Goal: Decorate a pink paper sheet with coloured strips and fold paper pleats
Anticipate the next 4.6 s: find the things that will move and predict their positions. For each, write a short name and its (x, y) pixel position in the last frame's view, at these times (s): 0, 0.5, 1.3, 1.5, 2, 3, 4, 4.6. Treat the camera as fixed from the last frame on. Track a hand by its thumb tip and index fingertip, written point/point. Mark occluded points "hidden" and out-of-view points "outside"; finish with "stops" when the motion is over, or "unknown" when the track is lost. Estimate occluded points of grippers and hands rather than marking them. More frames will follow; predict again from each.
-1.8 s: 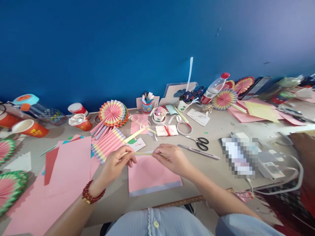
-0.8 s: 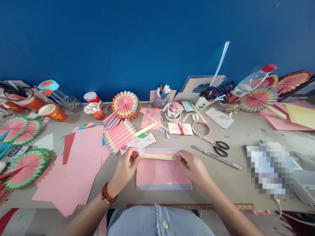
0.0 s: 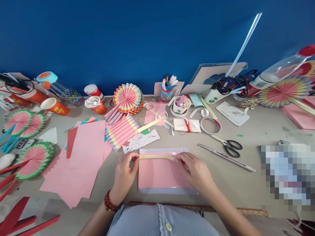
pale yellow paper strip: (157, 157) (157, 155) (157, 152) stops
left hand: (137, 159)/(138, 158) (137, 157)/(138, 157) (140, 156)/(139, 155) (140, 156)/(139, 154) (139, 157)/(139, 154) (139, 155)/(140, 152) (137, 156)/(141, 156) (138, 156)/(141, 157)
right hand: (178, 159)/(176, 162) (179, 157)/(180, 162) (178, 156)/(179, 160) stops

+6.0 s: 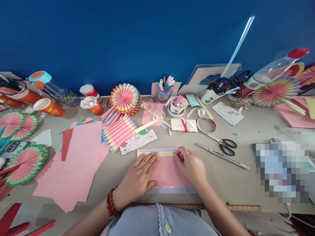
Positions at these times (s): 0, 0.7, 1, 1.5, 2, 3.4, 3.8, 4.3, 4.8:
pale yellow paper strip: hidden hidden hidden (145, 127) (163, 102) (159, 174) (160, 182) stops
left hand: (158, 180)/(160, 159) (144, 179)/(145, 158) (143, 178)/(144, 158) (147, 177)/(147, 157) (140, 167)/(144, 158) (142, 171)/(141, 173) (141, 180)/(141, 184) stops
right hand: (178, 154)/(178, 155) (172, 161)/(165, 155) (182, 159)/(173, 153) (154, 129)/(149, 127) (162, 105)/(161, 108) (177, 173)/(178, 175) (177, 177)/(179, 181) (173, 177)/(176, 181) (173, 178)/(175, 181)

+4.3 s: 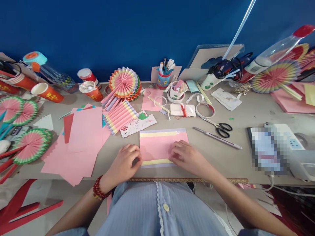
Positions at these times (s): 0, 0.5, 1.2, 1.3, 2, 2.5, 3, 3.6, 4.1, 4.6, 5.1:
right hand: (171, 156)/(174, 159) (171, 157)/(173, 159) (171, 157)/(174, 159) (171, 157)/(174, 159) (171, 158)/(176, 162) (171, 157)/(175, 159) (175, 159)/(179, 161) (177, 156)/(183, 160) stops

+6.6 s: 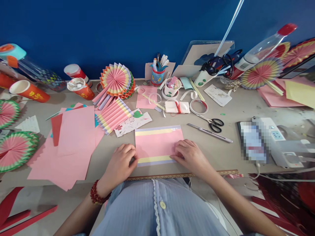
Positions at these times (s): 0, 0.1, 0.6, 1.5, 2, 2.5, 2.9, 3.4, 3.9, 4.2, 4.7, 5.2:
pale yellow paper strip: (154, 132) (154, 132) (154, 132) (154, 132) (154, 132) (145, 135) stops
pale yellow paper strip: (155, 159) (155, 159) (159, 161) (155, 171) (155, 171) (152, 165) (146, 163) stops
pink sheet with lavender borders: (160, 145) (160, 145) (160, 145) (160, 145) (160, 145) (154, 151) (151, 151) stops
pleated pink paper with striped edges: (113, 115) (113, 115) (113, 115) (113, 115) (113, 115) (113, 115) (113, 115) (112, 112) (104, 110) stops
left hand: (136, 157)/(136, 160) (136, 157)/(136, 159) (141, 176)/(147, 161) (134, 176)/(139, 160) (127, 164)/(131, 156) (131, 159)/(138, 155) (125, 147)/(131, 143) (116, 122)/(118, 123) (116, 122)/(120, 119) (130, 132)/(134, 126) (131, 132)/(132, 120) (133, 135)/(134, 121)
right hand: (173, 154)/(178, 156) (173, 154)/(178, 155) (175, 153)/(177, 154) (183, 158)/(175, 158) (177, 159)/(168, 160) (171, 120)/(166, 119) (167, 128)/(161, 129) (189, 115)/(183, 115) (180, 119)/(176, 119) (169, 129)/(164, 127) (168, 129)/(164, 128) (198, 104)/(194, 104)

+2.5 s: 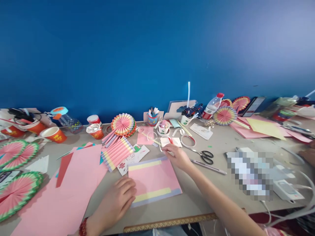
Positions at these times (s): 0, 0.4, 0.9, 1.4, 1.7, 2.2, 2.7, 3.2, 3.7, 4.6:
pale yellow paper strip: (152, 195) (147, 198) stops
pleated pink paper with striped edges: (118, 153) (118, 153) (117, 149) (111, 147) stops
bunch of pale yellow paper strips: (185, 130) (185, 130) (185, 130) (185, 130) (185, 130) (185, 130) (185, 130) (185, 130) (186, 130) (159, 150)
left hand: (132, 196)/(138, 192) (127, 182)/(132, 177) (120, 157)/(121, 158) (121, 157)/(124, 155) (132, 167)/(136, 161) (132, 167)/(134, 155) (134, 170)/(136, 156) (117, 168)/(128, 158) (124, 166)/(131, 160) (135, 168)/(141, 163)
right hand: (166, 153)/(162, 152) (164, 161)/(159, 163) (179, 148)/(175, 148) (173, 152)/(170, 152) (166, 162)/(162, 160) (165, 161)/(162, 162) (185, 139)/(183, 139) (193, 131)/(193, 131) (192, 130)/(191, 131) (172, 161)/(173, 164)

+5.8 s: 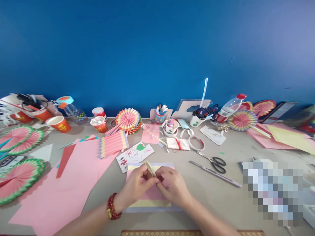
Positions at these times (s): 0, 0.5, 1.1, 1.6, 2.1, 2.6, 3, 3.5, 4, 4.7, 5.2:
bunch of pale yellow paper strips: (151, 170) (147, 174) (151, 171) (149, 168) (150, 167) (149, 167) (150, 170) (148, 169) (149, 173) (153, 175) (158, 186)
left hand: (157, 176)/(153, 179) (149, 174)/(151, 180) (148, 169)/(147, 177) (148, 169)/(148, 176) (146, 165)/(147, 169) (148, 167)/(148, 172) (149, 167)/(146, 173) (142, 159)/(141, 167) (149, 166)/(143, 170) (151, 167)/(145, 173) (149, 165)/(146, 173)
right hand: (156, 178)/(157, 181) (156, 173)/(158, 179) (150, 167)/(152, 171) (151, 168)/(151, 174) (152, 167)/(152, 173) (152, 167)/(151, 174) (151, 164)/(150, 169) (152, 161)/(153, 172) (146, 178)/(146, 167) (154, 173)/(154, 172) (164, 164)/(162, 170)

